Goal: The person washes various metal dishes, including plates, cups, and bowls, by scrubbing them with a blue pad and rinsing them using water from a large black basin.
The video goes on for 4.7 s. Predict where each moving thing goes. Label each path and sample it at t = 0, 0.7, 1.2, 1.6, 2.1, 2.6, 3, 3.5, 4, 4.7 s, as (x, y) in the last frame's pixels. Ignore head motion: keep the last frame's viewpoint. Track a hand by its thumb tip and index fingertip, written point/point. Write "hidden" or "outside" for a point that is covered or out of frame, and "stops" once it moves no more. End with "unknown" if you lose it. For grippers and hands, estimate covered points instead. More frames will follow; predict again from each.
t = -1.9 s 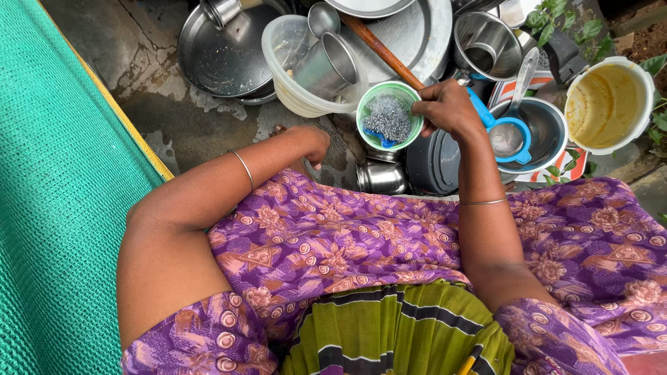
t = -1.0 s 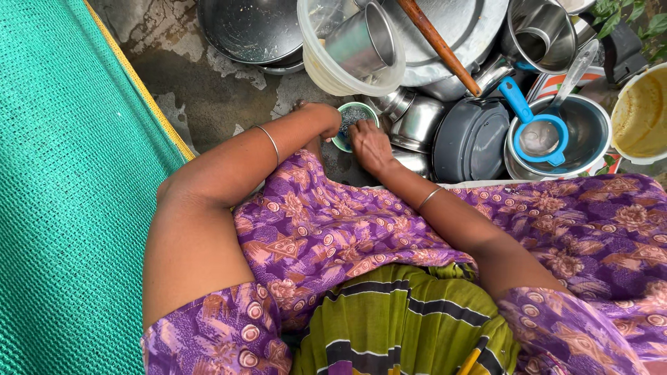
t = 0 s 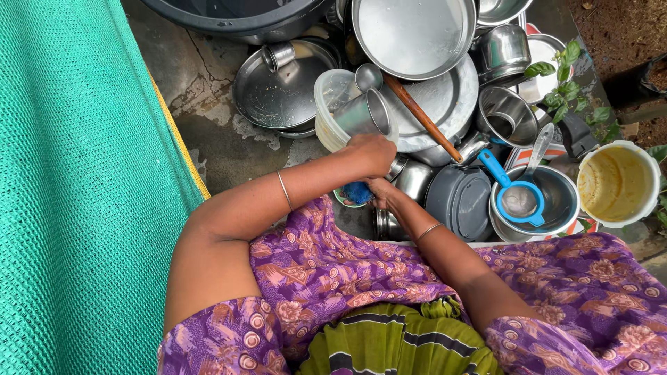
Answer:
blue scrub pad with steel wool: (357, 192) (352, 177) (561, 30) hidden hidden hidden (466, 64) (459, 71) (452, 79) (449, 76)
large steel tumbler: (363, 115) (375, 109) (438, 90) (538, 6) (472, 61) (453, 50) (456, 44) (447, 57) (453, 49) (452, 47)
left hand: (382, 164)/(383, 158) (370, 120)/(368, 109) (455, 70)/(429, 42) (500, 10)/outside (447, 30)/(462, 22) (417, 26)/(435, 33) (423, 21)/(437, 29) (408, 27)/(423, 23) (412, 21)/(433, 28) (418, 31)/(425, 46)
right hand: (352, 176)/(348, 172) (352, 185)/(361, 152) (535, 55)/(554, 18) (512, 30)/(506, 13) (425, 98)/(424, 73) (419, 81)/(429, 62) (431, 67)/(443, 53) (428, 91)/(436, 72) (426, 78)/(436, 65) (428, 76)/(432, 59)

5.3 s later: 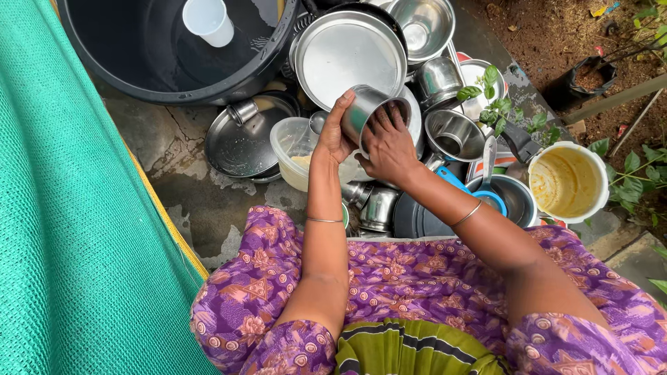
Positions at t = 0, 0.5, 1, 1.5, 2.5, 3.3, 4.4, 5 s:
blue scrub pad with steel wool: (380, 123) (378, 125) (446, 74) (440, 70) (427, 61) (303, 129) (394, 48) (403, 76)
large steel tumbler: (373, 117) (379, 116) (411, 117) (402, 106) (397, 88) (179, 166) (245, 210) (245, 210)
steel ladle: (317, 125) (317, 125) (317, 125) (317, 125) (317, 125) (289, 142) (311, 113) (377, 118)
left hand: (345, 97)/(363, 98) (349, 92)/(368, 95) (381, 93)/(396, 100) (355, 77)/(380, 96) (423, 96)/(405, 122) (211, 147)/(207, 147) (220, 84)/(212, 68) (379, 99)/(366, 103)
right hand: (358, 159)/(360, 113) (358, 140)/(372, 116) (425, 63)/(424, 78) (370, 116)/(371, 82) (429, 65)/(417, 71) (314, 135)/(304, 124) (360, 72)/(378, 29) (400, 89)/(407, 83)

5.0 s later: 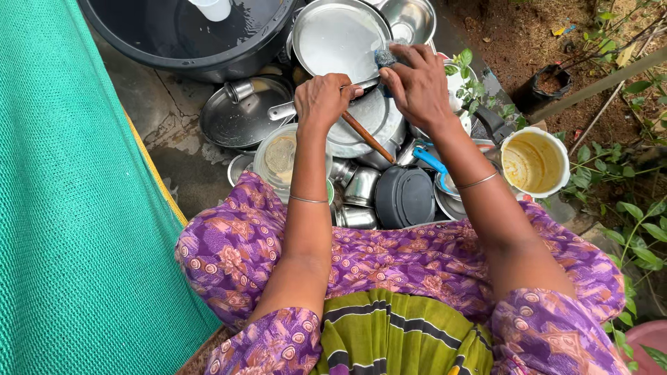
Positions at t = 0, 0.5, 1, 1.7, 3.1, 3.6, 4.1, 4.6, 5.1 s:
blue scrub pad with steel wool: (386, 63) (429, 56) (346, 56) (337, 125) (293, 115) (296, 116) (297, 117) (317, 109) (347, 105)
steel ladle: (356, 87) (380, 85) (341, 68) (268, 77) (241, 132) (197, 161) (198, 171) stops
small steel cup: (239, 90) (239, 90) (239, 90) (239, 90) (239, 90) (239, 90) (239, 90) (238, 93) (285, 111)
left hand: (363, 85)/(351, 89) (380, 87)/(367, 95) (341, 77)/(347, 102) (215, 49)/(213, 38) (209, 94)/(219, 94) (206, 160)/(205, 153) (200, 109)/(191, 102) (238, 93)/(233, 95) (291, 89)/(276, 95)
right hand: (382, 74)/(388, 70) (430, 25)/(432, 55) (343, 39)/(347, 34) (326, 119)/(339, 124) (281, 124)/(291, 108) (285, 125)/(297, 112) (277, 112)/(292, 105) (306, 106)/(306, 98) (346, 100)/(341, 93)

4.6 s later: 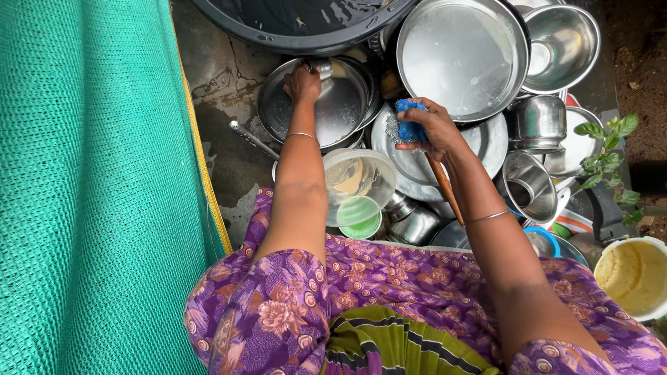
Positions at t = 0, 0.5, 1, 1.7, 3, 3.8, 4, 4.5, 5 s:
blue scrub pad with steel wool: (410, 121) (442, 123) (455, 127) (429, 179) hidden (432, 163) (443, 134) (455, 124) (456, 101)
small steel cup: (320, 69) (369, 108) (399, 144) (396, 142) hidden (442, 133) (406, 129) (373, 131) hidden
small steel cup: hidden hidden hidden (419, 164) (434, 148) stops
small steel cup: hidden hidden hidden hidden hidden (443, 152) (434, 138) (442, 112) (411, 107)
left hand: (319, 67)/(313, 67) (383, 86)/(365, 86) (402, 132)/(394, 115) (396, 125)/(392, 112) (403, 170)/(399, 153) (447, 113)/(440, 134) (400, 99)/(392, 110) (454, 129)/(434, 96) (413, 121)/(411, 87)
right hand: (402, 115)/(401, 104) (444, 118)/(439, 107) (463, 123)/(460, 108) (410, 175)/(431, 162) (436, 159)/(469, 148) (428, 148)/(429, 142) (424, 161)/(445, 145) (417, 135)/(452, 95) (455, 107)/(469, 82)

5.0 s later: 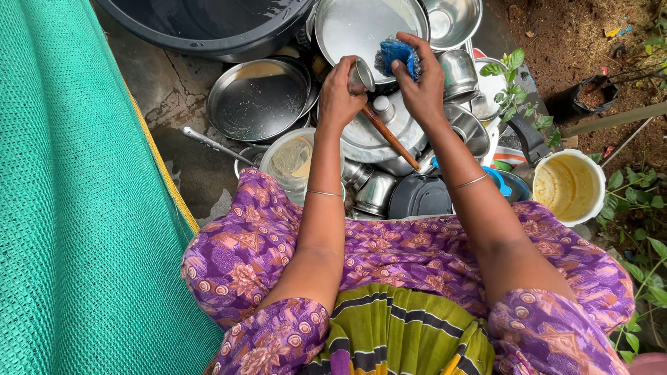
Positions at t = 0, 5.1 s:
blue scrub pad with steel wool: (397, 58) (387, 68)
small steel cup: (361, 76) (348, 120)
left hand: (365, 90)/(356, 56) (306, 80)/(294, 72)
right hand: (398, 64)/(404, 38) (394, 51)/(390, 47)

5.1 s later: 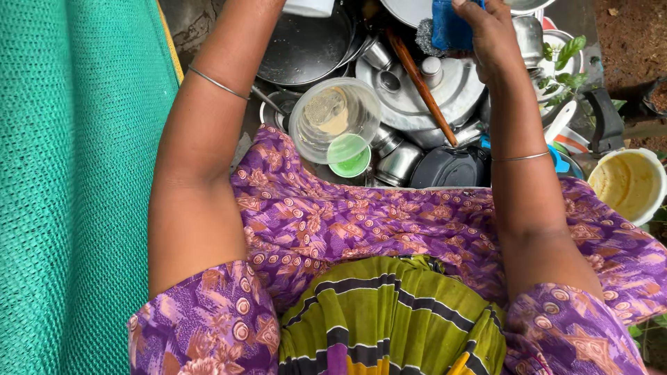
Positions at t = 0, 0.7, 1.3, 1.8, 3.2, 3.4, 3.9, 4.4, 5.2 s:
blue scrub pad with steel wool: (448, 26) (431, 25) (452, 10) hidden (462, 53) (422, 84) (439, 56) (428, 37) (425, 20)
small steel cup: (389, 82) (400, 63) (408, 49) (464, 42) (442, 48) (435, 64) (421, 58) (397, 55) hidden
left hand: (352, 27)/(340, 15) (411, 69)/(402, 81) (387, 36)/(396, 44) (470, 11)/(456, 38) (435, 16)/(430, 34) (425, 49)/(415, 70) (415, 44)/(412, 60) (397, 21)/(407, 33) (266, 75)/(266, 81)
right hand: (462, 6)/(457, 1) (434, 25)/(438, 4) (456, 15)/outside (451, 46)/(463, 34) (451, 48)/(458, 31) (419, 59)/(424, 38) (422, 55)/(429, 37) (410, 26)/(420, 21) outside

